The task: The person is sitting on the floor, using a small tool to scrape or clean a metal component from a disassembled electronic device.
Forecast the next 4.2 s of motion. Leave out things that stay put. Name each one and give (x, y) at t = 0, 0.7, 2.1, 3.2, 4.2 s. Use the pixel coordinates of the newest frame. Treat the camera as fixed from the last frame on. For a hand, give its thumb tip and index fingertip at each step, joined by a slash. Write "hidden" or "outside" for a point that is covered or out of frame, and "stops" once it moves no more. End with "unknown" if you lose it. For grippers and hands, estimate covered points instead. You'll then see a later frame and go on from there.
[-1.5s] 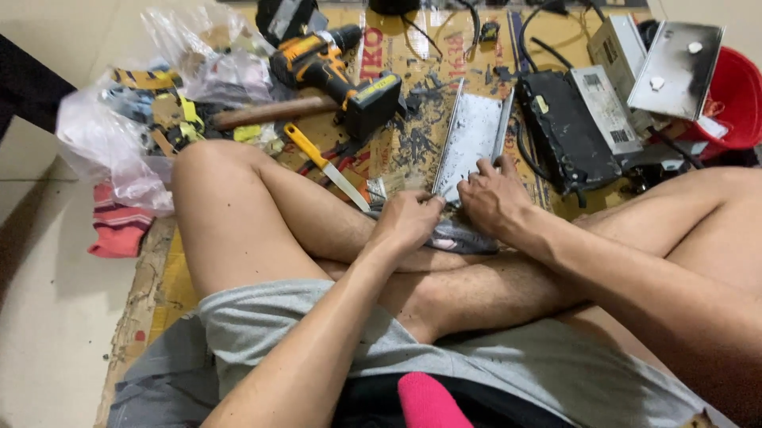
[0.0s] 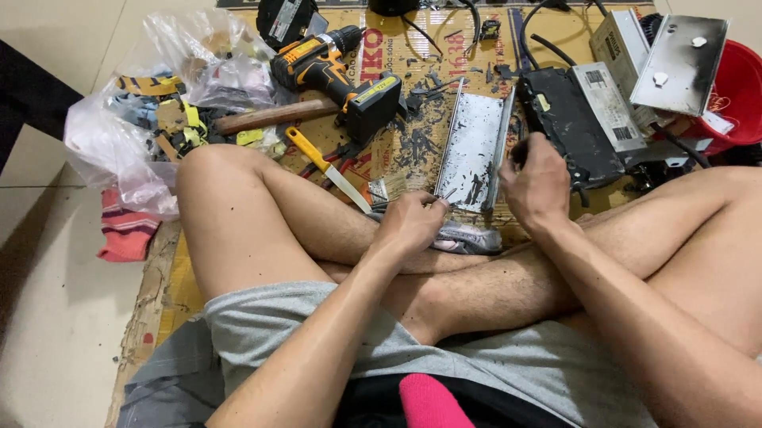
silver metal casing with black residue: (473, 151) (471, 142) (463, 136) stops
small thin scraping tool: (443, 199) (439, 200) (442, 199) (458, 206) hidden
left hand: (441, 207)/(437, 208) (445, 205)/(441, 206) (443, 212)/(440, 207) (457, 225)/(458, 213) (464, 203)/(473, 212)
right hand: (509, 162)/(516, 156) (469, 210)/(477, 187) (474, 207)/(472, 189) (484, 163)/(489, 186) (481, 159)/(481, 166)

